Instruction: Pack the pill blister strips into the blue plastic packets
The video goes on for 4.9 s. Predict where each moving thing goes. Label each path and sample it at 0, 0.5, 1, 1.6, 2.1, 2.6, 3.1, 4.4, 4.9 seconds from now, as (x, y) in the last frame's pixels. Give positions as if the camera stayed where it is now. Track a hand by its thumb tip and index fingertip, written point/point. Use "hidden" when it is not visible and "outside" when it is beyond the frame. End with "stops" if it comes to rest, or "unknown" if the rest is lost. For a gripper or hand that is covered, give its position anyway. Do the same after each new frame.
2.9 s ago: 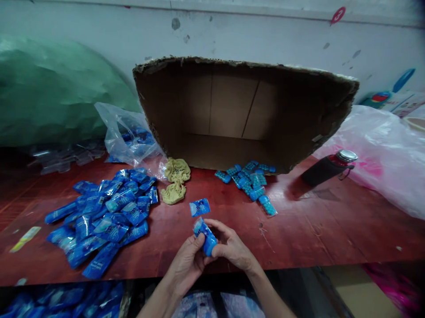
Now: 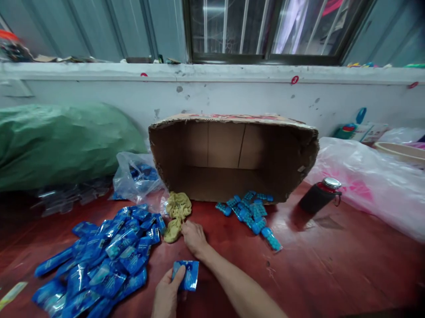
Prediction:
blue plastic packet: (187, 275) (187, 255) (217, 248) (204, 255) (202, 259) (206, 257) (203, 258) (194, 274) (191, 273)
teal pill blister strip: hidden hidden hidden hidden hidden hidden (233, 245) (224, 246) (209, 261)
left hand: (187, 263)/(185, 271) (185, 249)/(187, 251) (190, 231)/(185, 220) (207, 254)/(205, 262) (206, 254)/(206, 261) (207, 252)/(202, 255) (202, 257)/(200, 257) (192, 274)/(191, 276) (190, 273)/(189, 275)
right hand: (182, 230)/(179, 230) (193, 243)/(195, 249) (219, 242)/(223, 250) (210, 253)/(212, 263) (206, 251)/(210, 265) (253, 194)/(251, 190) (235, 206)/(236, 201) (223, 254)/(218, 243) (216, 261)/(216, 244)

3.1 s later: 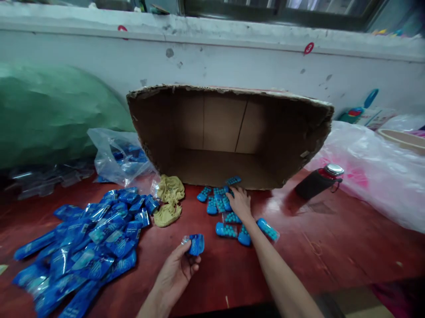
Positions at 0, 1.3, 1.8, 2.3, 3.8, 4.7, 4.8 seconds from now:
blue plastic packet: (194, 245) (186, 259) (182, 258) (180, 259) (191, 263) stops
teal pill blister strip: (226, 231) (217, 232) (200, 251) (196, 260) hidden hidden hidden
left hand: (194, 243)/(192, 242) (182, 259)/(181, 261) (181, 258)/(180, 261) (179, 258)/(179, 262) (188, 258)/(195, 251) (195, 263)/(201, 257) (196, 263)/(201, 259)
right hand: (231, 192)/(231, 186) (216, 239)/(211, 228) (207, 250)/(208, 231) (202, 267)/(207, 244) (199, 283)/(201, 246) (201, 275)/(200, 248) (201, 276)/(200, 250)

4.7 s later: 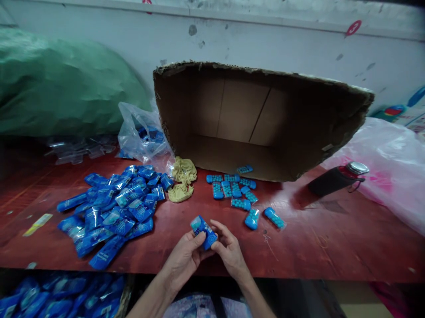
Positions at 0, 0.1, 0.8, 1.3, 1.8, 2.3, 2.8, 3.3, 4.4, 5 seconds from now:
crumpled yellow cloth: (183, 178) (183, 178) (183, 178) (183, 178) (183, 188) (186, 190) (184, 188) (186, 203) (171, 165) (182, 169)
stack of empty blue packets: hidden hidden hidden hidden hidden hidden (174, 168) (177, 171) (186, 191) (188, 193)
left hand: (206, 233)/(211, 229) (207, 233)/(211, 231) (201, 235)/(208, 236) (118, 204)/(135, 196) (181, 205)/(184, 204) (190, 208)/(187, 206) (188, 200)/(176, 190) (181, 215)/(183, 200) (168, 159)/(164, 158) (177, 189)/(181, 182)
right hand: (211, 243)/(211, 222) (211, 244)/(210, 224) (207, 248)/(203, 227) (194, 214)/(191, 208) (190, 213)/(187, 215) (213, 195)/(213, 191) (189, 177)/(185, 180) (181, 171)/(177, 166) (192, 196)/(191, 185) (190, 192)/(188, 185)

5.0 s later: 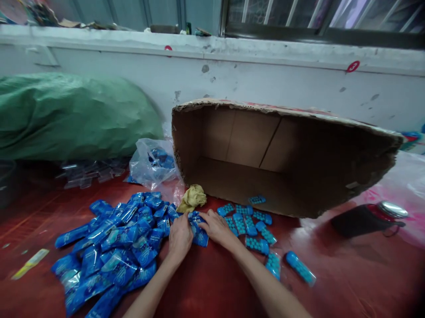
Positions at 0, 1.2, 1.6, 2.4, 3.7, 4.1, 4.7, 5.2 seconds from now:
crumpled yellow cloth: (192, 198) hidden (196, 189) (193, 197) stops
stack of empty blue packets: (198, 228) hidden (204, 228) (198, 228) (199, 231) (202, 234) stops
blue plastic packet: hidden hidden hidden hidden hidden (212, 259) (209, 280) (206, 278)

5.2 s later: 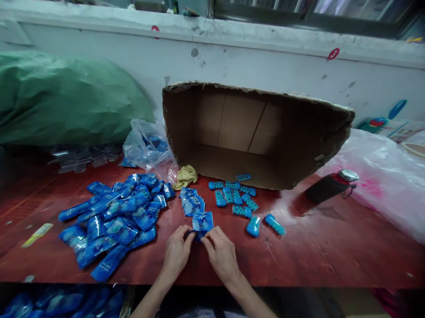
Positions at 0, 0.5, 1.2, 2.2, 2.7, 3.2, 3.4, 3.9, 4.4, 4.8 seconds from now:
blue plastic packet: (198, 234) (188, 230) (218, 225) (201, 229) (206, 231) (209, 238) (204, 233) stops
teal pill blister strip: (254, 225) (254, 225) (254, 225) (254, 225) (254, 225) (254, 225) (254, 225) (237, 227) (219, 240) (215, 240)
teal pill blister strip: (242, 211) (242, 211) (242, 211) (242, 211) (242, 211) (242, 211) (242, 211) (228, 211) stops
left hand: (194, 231)/(195, 233) (186, 230)/(182, 233) (189, 177)/(185, 171) (201, 223)/(201, 227) (203, 230)/(202, 232) (206, 233)/(204, 239) (203, 232)/(199, 235) (198, 232)/(196, 237) (196, 231)/(196, 236) (197, 227)/(198, 230)
right hand: (208, 233)/(206, 237) (199, 221)/(196, 212) (220, 218)/(224, 225) (206, 220)/(206, 230) (219, 219)/(215, 223) (213, 233)/(209, 224) (238, 223)/(237, 215) (236, 228)/(236, 219) (220, 242)/(215, 231) (213, 239)/(214, 233)

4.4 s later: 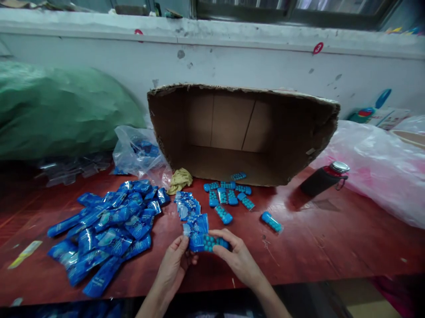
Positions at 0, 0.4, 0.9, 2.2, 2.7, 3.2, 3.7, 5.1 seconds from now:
blue plastic packet: (195, 242) (198, 240) (195, 242) (198, 244) (204, 249) (204, 245) (203, 242) (199, 242)
left hand: (191, 236)/(192, 242) (192, 232)/(194, 235) (197, 236)/(183, 221) (197, 241)/(200, 237) (204, 246)/(211, 242) (206, 244)/(213, 241) (209, 245)/(215, 241) (206, 242)/(212, 241)
right hand: (215, 246)/(210, 235) (209, 243)/(210, 237) (205, 247)/(206, 240) (207, 259)/(207, 242) (211, 266)/(204, 236) (210, 259)/(206, 235) (212, 251)/(208, 234) (210, 250)/(205, 238)

